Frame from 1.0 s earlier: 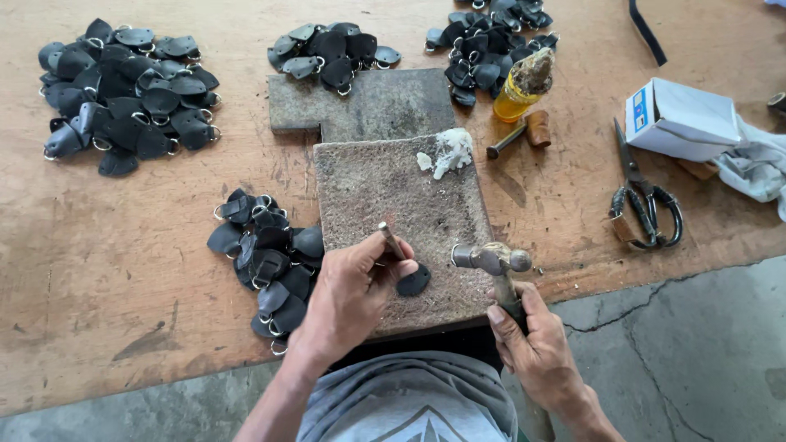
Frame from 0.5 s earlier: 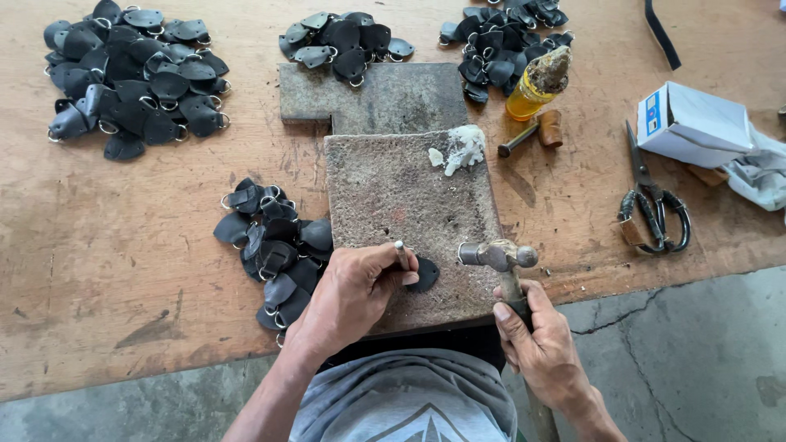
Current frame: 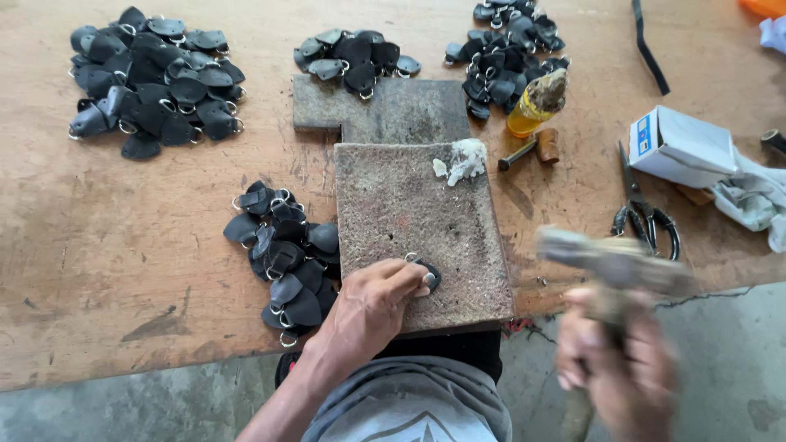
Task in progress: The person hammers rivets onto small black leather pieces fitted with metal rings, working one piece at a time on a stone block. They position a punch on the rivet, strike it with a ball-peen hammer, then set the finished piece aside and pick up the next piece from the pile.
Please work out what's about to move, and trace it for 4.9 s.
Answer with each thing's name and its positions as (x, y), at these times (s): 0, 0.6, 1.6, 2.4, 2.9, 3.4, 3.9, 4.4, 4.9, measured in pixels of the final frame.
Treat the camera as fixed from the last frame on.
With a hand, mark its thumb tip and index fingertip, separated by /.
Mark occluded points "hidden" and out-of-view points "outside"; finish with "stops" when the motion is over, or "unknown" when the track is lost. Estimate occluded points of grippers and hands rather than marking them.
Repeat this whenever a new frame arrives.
ball-peen hammer with wooden handle: (608, 313) (521, 299) (514, 269) (515, 271) (519, 273) stops
metal rivet punch: (426, 281) (424, 274) (388, 256) (385, 252) (401, 247) (408, 257) (412, 261) (420, 266) (418, 265)
left hand: (414, 288)/(425, 278) (415, 280)/(412, 277) (395, 307)/(398, 251) (420, 301)/(389, 251) (421, 275)/(413, 270) (423, 277)/(414, 276) stops
right hand: (594, 331)/(576, 305) (507, 318)/(508, 300) (502, 280)/(490, 276) (504, 278)/(492, 276) (506, 281)/(494, 277) (508, 284)/(496, 281) stops

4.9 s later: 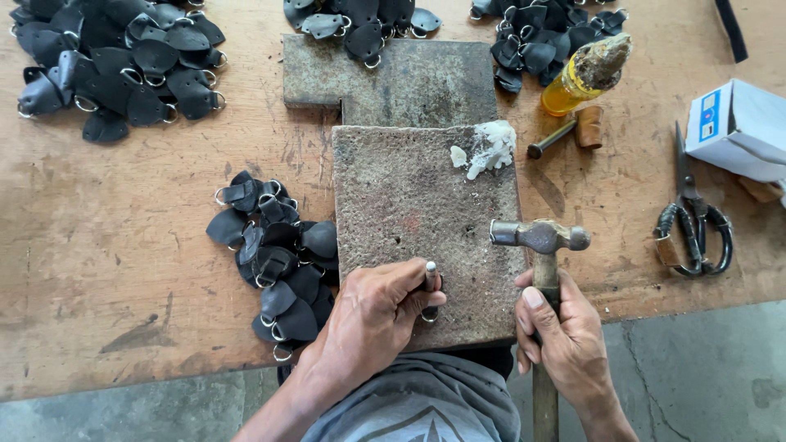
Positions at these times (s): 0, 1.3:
ball-peen hammer with wooden handle: (545, 285) outside
metal rivet punch: (430, 277) (453, 281)
left hand: (440, 296)/(422, 290) (444, 291)/(438, 289)
right hand: (533, 298)/(520, 287) (737, 368)/(718, 312)

